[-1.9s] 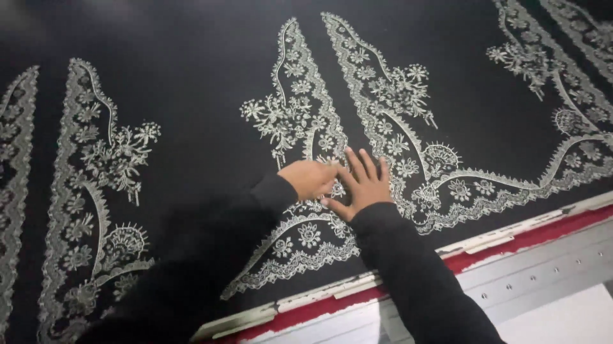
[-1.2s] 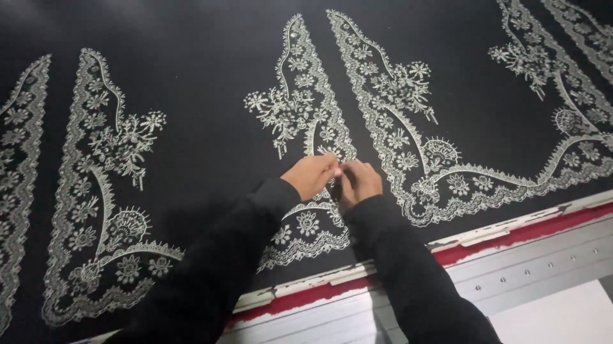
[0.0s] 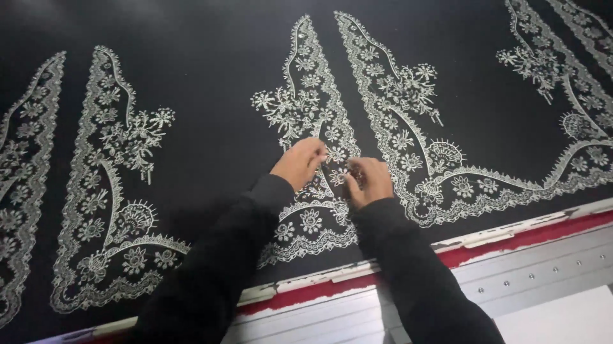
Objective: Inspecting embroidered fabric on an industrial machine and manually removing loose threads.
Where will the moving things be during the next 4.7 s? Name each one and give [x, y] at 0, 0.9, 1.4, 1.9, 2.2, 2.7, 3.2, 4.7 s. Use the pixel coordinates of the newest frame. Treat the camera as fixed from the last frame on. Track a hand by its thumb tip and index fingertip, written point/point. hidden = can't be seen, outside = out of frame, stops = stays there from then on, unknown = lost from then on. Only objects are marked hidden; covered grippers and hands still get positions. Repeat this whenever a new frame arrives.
left hand: [326, 157]/[324, 152] [325, 165]/[328, 165] [333, 176]/[324, 165] [321, 193]/[315, 185] [329, 187]/[339, 177] [338, 212]/[339, 180] [335, 206]/[333, 174] [304, 172]/[307, 169]
right hand: [346, 178]/[349, 161] [341, 181]/[345, 160] [341, 178]/[346, 159] [342, 176]/[346, 158] [350, 177]/[347, 161] [348, 175]/[342, 162] [347, 178]/[343, 159] [333, 149]/[333, 153]

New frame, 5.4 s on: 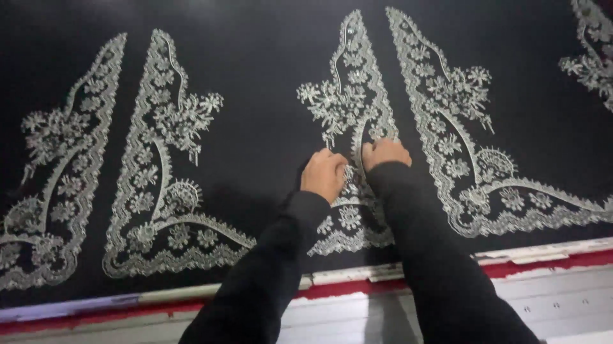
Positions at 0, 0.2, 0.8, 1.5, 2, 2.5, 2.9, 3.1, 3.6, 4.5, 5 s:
left hand: [340, 166]/[343, 166] [341, 166]/[345, 166] [345, 185]/[353, 167] [344, 158]/[355, 146] [335, 150]/[340, 145] [322, 157]/[325, 152] [332, 150]/[331, 150] [321, 161]/[322, 151] [335, 183]/[334, 181] [339, 142]/[348, 140] [339, 148]/[342, 149]
right hand: [371, 148]/[372, 156] [372, 163]/[375, 170] [357, 181]/[358, 160] [364, 173]/[362, 163] [356, 175]/[357, 168] [354, 178]/[356, 171] [353, 178]/[355, 172] [354, 177]/[356, 171] [356, 179]/[355, 173] [353, 177]/[355, 173] [351, 173]/[354, 171]

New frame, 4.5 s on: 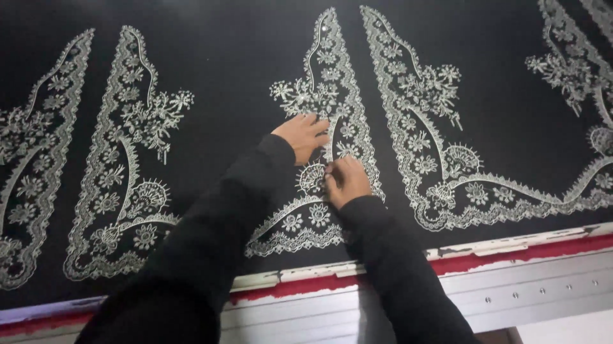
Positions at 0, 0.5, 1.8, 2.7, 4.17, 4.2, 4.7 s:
left hand: [314, 141]/[323, 139] [315, 147]/[317, 148] [312, 148]/[308, 157] [284, 173]/[281, 172] [268, 146]/[270, 145] [266, 145]/[269, 143] [293, 181]/[279, 163]
right hand: [328, 176]/[330, 172] [326, 172]/[328, 170] [330, 166]/[329, 159] [322, 187]/[334, 200] [308, 144]/[311, 146] [307, 145]/[311, 146] [305, 152]/[303, 147]

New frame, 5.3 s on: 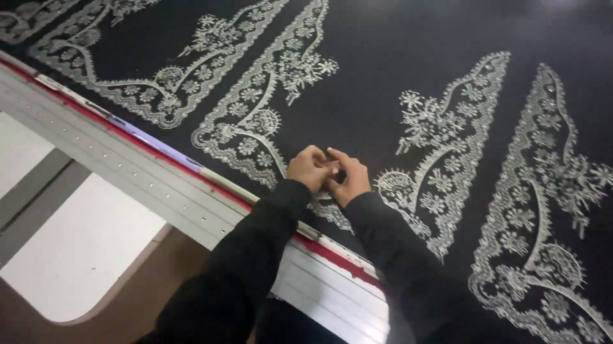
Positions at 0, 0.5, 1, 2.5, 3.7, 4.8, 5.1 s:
left hand: [332, 171]/[326, 163] [280, 150]/[282, 147] [278, 153]/[275, 156] [283, 154]/[289, 155] [258, 129]/[255, 131] [264, 129]/[273, 128] [257, 123]/[266, 121]
right hand: [328, 180]/[329, 149] [286, 153]/[285, 147] [300, 146]/[295, 139] [303, 148]/[299, 142] [300, 148]/[295, 142] [282, 138]/[280, 135] [262, 145]/[264, 138]

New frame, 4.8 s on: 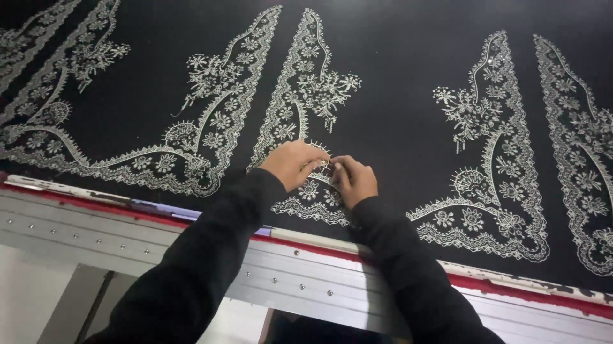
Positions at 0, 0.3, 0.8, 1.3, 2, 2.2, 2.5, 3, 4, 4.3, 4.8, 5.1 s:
left hand: [317, 162]/[325, 157] [299, 156]/[305, 150] [276, 157]/[274, 149] [286, 159]/[281, 162] [281, 138]/[282, 140] [287, 139]/[288, 140] [291, 142]/[286, 147] [276, 142]/[279, 143] [281, 140]/[276, 133] [286, 143]/[280, 138] [282, 135]/[282, 141] [248, 154]/[246, 159]
right hand: [337, 165]/[331, 162] [320, 178]/[316, 170] [339, 206]/[340, 200] [291, 169]/[282, 148] [306, 136]/[303, 137] stops

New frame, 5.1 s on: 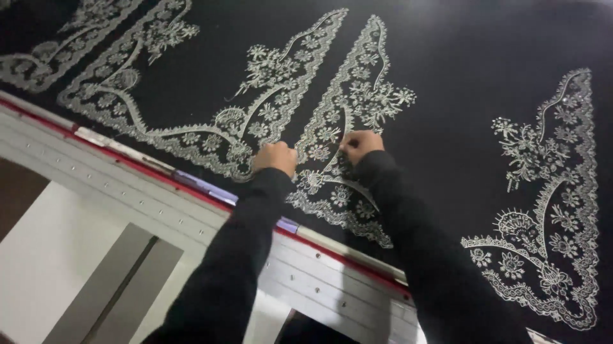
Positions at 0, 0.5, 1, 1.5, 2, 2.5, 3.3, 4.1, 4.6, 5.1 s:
left hand: [287, 152]/[284, 156] [298, 140]/[300, 138] [278, 156]/[279, 156] [257, 163]/[251, 157] [276, 162]/[278, 159] [288, 145]/[291, 148] [284, 143]/[286, 144] [278, 150]/[279, 155] [279, 152]/[279, 153] [277, 142]/[280, 148]
right hand: [344, 146]/[342, 145] [301, 152]/[299, 147] [287, 154]/[283, 154] [253, 158]/[256, 150] [332, 133]/[330, 130] [338, 130]/[330, 134] [340, 140]/[335, 127] [337, 136]/[334, 131] [335, 136]/[330, 133] [341, 141]/[336, 137]

